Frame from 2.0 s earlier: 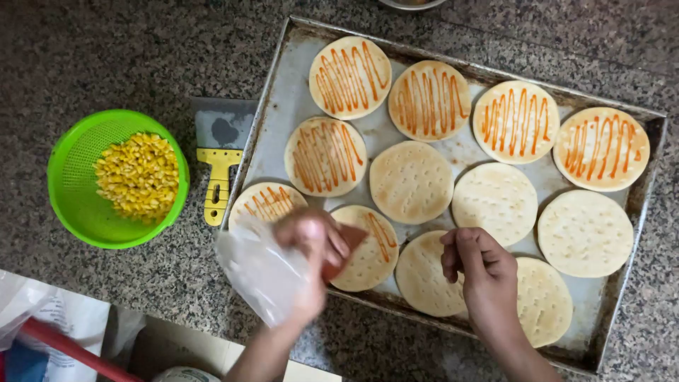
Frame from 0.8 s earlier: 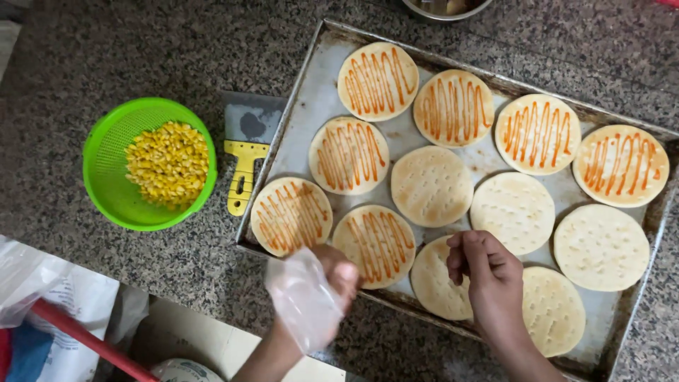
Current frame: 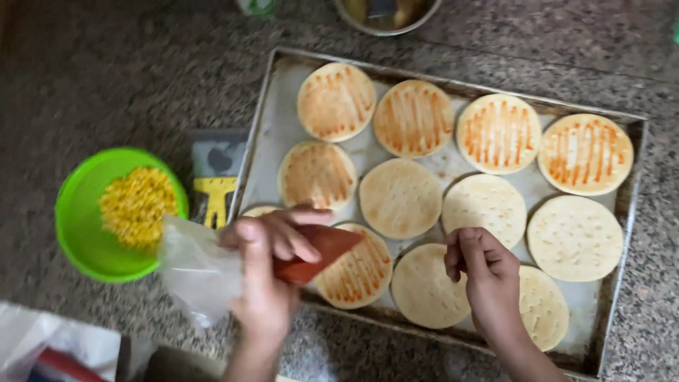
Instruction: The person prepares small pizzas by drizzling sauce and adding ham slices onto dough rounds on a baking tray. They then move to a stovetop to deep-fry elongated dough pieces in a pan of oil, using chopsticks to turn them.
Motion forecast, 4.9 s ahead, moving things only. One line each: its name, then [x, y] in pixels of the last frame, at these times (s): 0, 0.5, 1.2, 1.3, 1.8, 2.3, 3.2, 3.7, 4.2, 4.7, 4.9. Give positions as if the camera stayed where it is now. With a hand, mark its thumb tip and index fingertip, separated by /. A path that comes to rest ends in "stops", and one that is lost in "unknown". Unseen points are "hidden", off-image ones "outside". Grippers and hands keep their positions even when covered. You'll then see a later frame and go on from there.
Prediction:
piping bag of red sauce: [271, 261] [387, 208] [344, 194] [337, 208] [299, 205] [303, 210] [421, 217] [515, 203] [503, 239] [467, 224] [431, 196]
left hand: [249, 226]/[289, 257] [441, 182]/[413, 208] [347, 182]/[387, 193] [353, 169]/[369, 203] [324, 188]/[339, 202] [312, 196]/[345, 198] [475, 180]/[472, 230] [562, 187]/[545, 215] [521, 218]/[511, 246] [487, 188]/[484, 225] [458, 180]/[475, 211]
right hand: [469, 229]/[446, 247] [523, 226]/[495, 236] [513, 222]/[486, 235] [513, 223]/[485, 235] [507, 221]/[480, 233] [501, 221]/[474, 233] [579, 242]/[546, 251] [614, 260]/[582, 265] [612, 253]/[581, 259] [603, 251]/[573, 256] [601, 250]/[571, 255]

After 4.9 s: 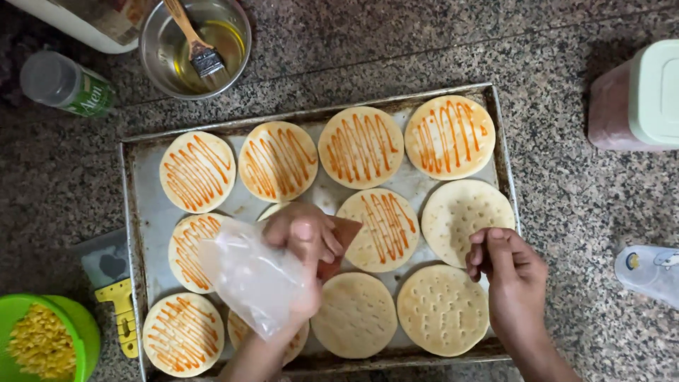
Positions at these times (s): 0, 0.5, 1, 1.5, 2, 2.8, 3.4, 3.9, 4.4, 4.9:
piping bag of red sauce: [276, 265] [278, 282] [272, 275] [468, 258] [507, 262] [455, 277] [398, 271] [386, 267] [406, 336] [373, 334]
left hand: [302, 235]/[329, 260] [290, 232]/[314, 262] [313, 248]/[325, 270] [519, 223]/[517, 256] [497, 212]/[506, 245] [414, 223]/[433, 243] [343, 218]/[350, 238] [416, 235]/[405, 256] [404, 298]/[416, 311] [373, 298]/[388, 319]
right hand: [496, 233]/[472, 245] [490, 237]/[467, 250] [499, 242]/[474, 254] [585, 252]/[552, 261] [590, 259]/[560, 265] [580, 260]/[549, 265] [567, 263]/[538, 266] [566, 268]/[538, 276] [563, 280]/[537, 291] [559, 289]/[531, 298]

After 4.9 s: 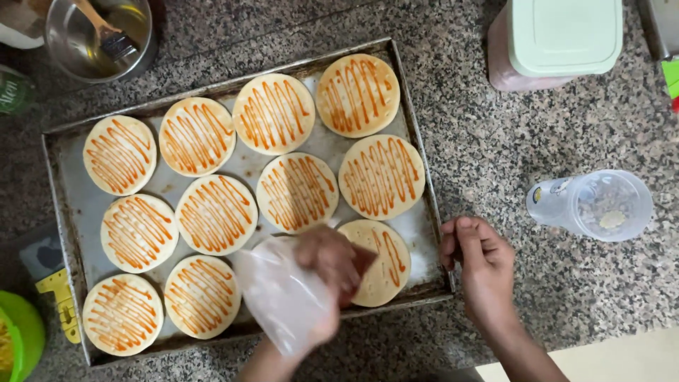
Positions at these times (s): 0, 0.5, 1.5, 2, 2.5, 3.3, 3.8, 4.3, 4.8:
piping bag of red sauce: [297, 286] [274, 296] [261, 303] [208, 317] [244, 333] [201, 359] [169, 369] [177, 355] [127, 358]
left hand: [297, 254]/[311, 272] [267, 278]/[282, 270] [255, 279]/[272, 280] [216, 284]/[260, 298] [176, 285]/[233, 290] [195, 305]/[226, 316] [154, 327]/[191, 330] [147, 327]/[187, 317] [49, 342]/[105, 352]
right hand: [465, 223]/[443, 235] [454, 221]/[434, 237] [424, 225]/[406, 237] [398, 223]/[382, 241] [384, 233]/[367, 246] [359, 231]/[346, 250] [340, 234]/[329, 252] [329, 236]/[321, 253] [312, 245]/[312, 268]

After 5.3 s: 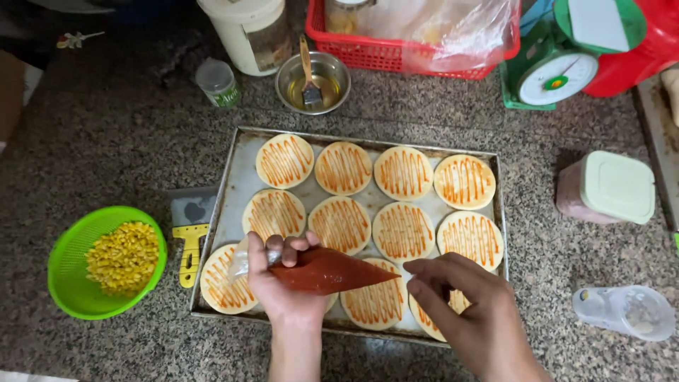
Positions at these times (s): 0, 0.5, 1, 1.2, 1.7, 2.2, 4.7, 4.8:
piping bag of red sauce: [313, 272] [323, 266] [411, 248] [428, 201] [396, 77] [401, 81] stops
clear plastic cup: [624, 311] [624, 311] [624, 311] [624, 311] [624, 311] [624, 311] [501, 108] [486, 98]
left hand: [253, 235]/[275, 254] [263, 223]/[288, 244] [413, 218]/[430, 234] [421, 165]/[434, 166] [402, 45]/[402, 61] [421, 88]/[410, 83] [495, 128]/[493, 132] [482, 113]/[482, 116]
right hand: [412, 284]/[406, 270] [409, 281]/[409, 282] [440, 261]/[443, 283] [482, 243]/[440, 226] [559, 260]/[533, 245] [512, 244]/[484, 236] outside outside

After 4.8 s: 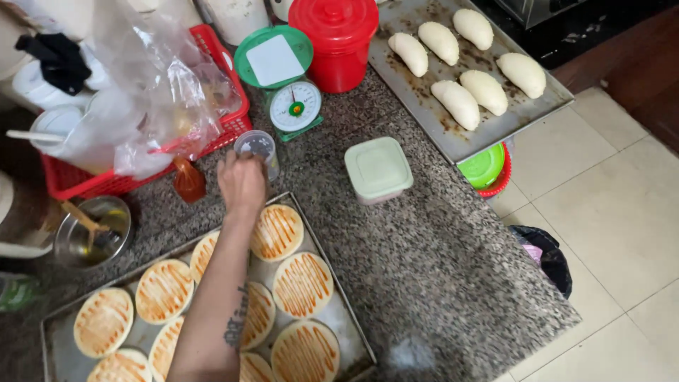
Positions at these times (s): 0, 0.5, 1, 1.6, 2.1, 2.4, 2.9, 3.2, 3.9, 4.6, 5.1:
pale green square lid: [379, 167] [379, 167] [418, 198] [446, 252] [410, 228] [397, 249] hidden hidden hidden hidden hidden
clear square container of ham slices: [379, 191] [379, 191] [420, 218] [443, 270] [442, 256] [470, 250] [438, 261] [432, 259] [419, 257] [432, 263] [432, 263]
handful of pink ham slices: hidden hidden hidden hidden hidden hidden hidden hidden hidden [439, 259] [457, 269]
left hand: [261, 168]/[265, 169] [322, 161]/[308, 147] [451, 208]/[430, 170] [483, 288]/[470, 255] [392, 227]/[395, 214] [367, 255]/[369, 254] [388, 292]/[389, 282] [400, 283]/[394, 273] [414, 292]/[399, 272] [451, 273]/[435, 258] [456, 274]/[461, 279]
right hand: outside/[625, 164] [449, 195]/[440, 193] [495, 237]/[480, 232] [499, 262]/[474, 265] [479, 274]/[474, 261] [506, 270]/[500, 252] [471, 265]/[465, 264] [464, 261]/[459, 251] [423, 246]/[420, 243] [444, 261]/[438, 252] [461, 271]/[447, 260]

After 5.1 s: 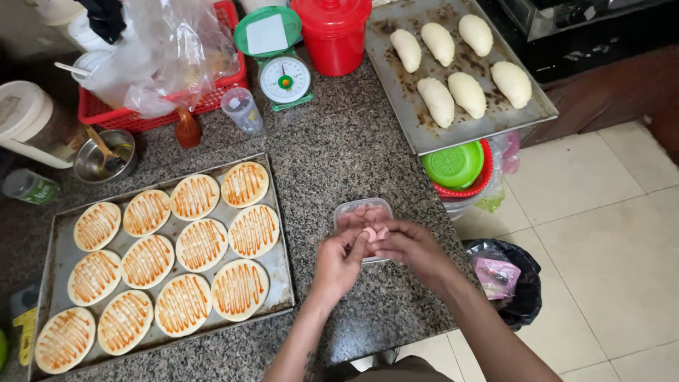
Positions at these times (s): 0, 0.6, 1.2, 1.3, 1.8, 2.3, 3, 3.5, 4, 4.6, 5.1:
handful of pink ham slices: [377, 233] [353, 249] [282, 250] [285, 246] [293, 229] [288, 225] [283, 231] [260, 224] [262, 226] [278, 234] [279, 236]
small pink ham slice: [368, 233] [347, 248] [253, 244] [237, 233] hidden hidden hidden [248, 209] stops
small pink ham slice: hidden hidden hidden hidden hidden hidden hidden hidden [260, 225] [239, 219] [243, 220]
left hand: [370, 235]/[375, 241] [347, 249]/[347, 245] [252, 246]/[255, 250] [239, 235]/[241, 243] [251, 203]/[249, 216] [257, 216]/[252, 221] [247, 219]/[249, 216] [253, 227]/[253, 225] [254, 228]/[253, 228] [257, 222]/[257, 225] [258, 223]/[252, 228]
right hand: [380, 236]/[375, 228] [354, 248]/[354, 246] [280, 248]/[279, 247] [286, 246]/[281, 239] [292, 226]/[291, 224] [287, 220]/[288, 223] [285, 227]/[280, 224] [261, 228]/[262, 223] [264, 229]/[267, 231] [275, 226]/[278, 229] [278, 230]/[279, 233]

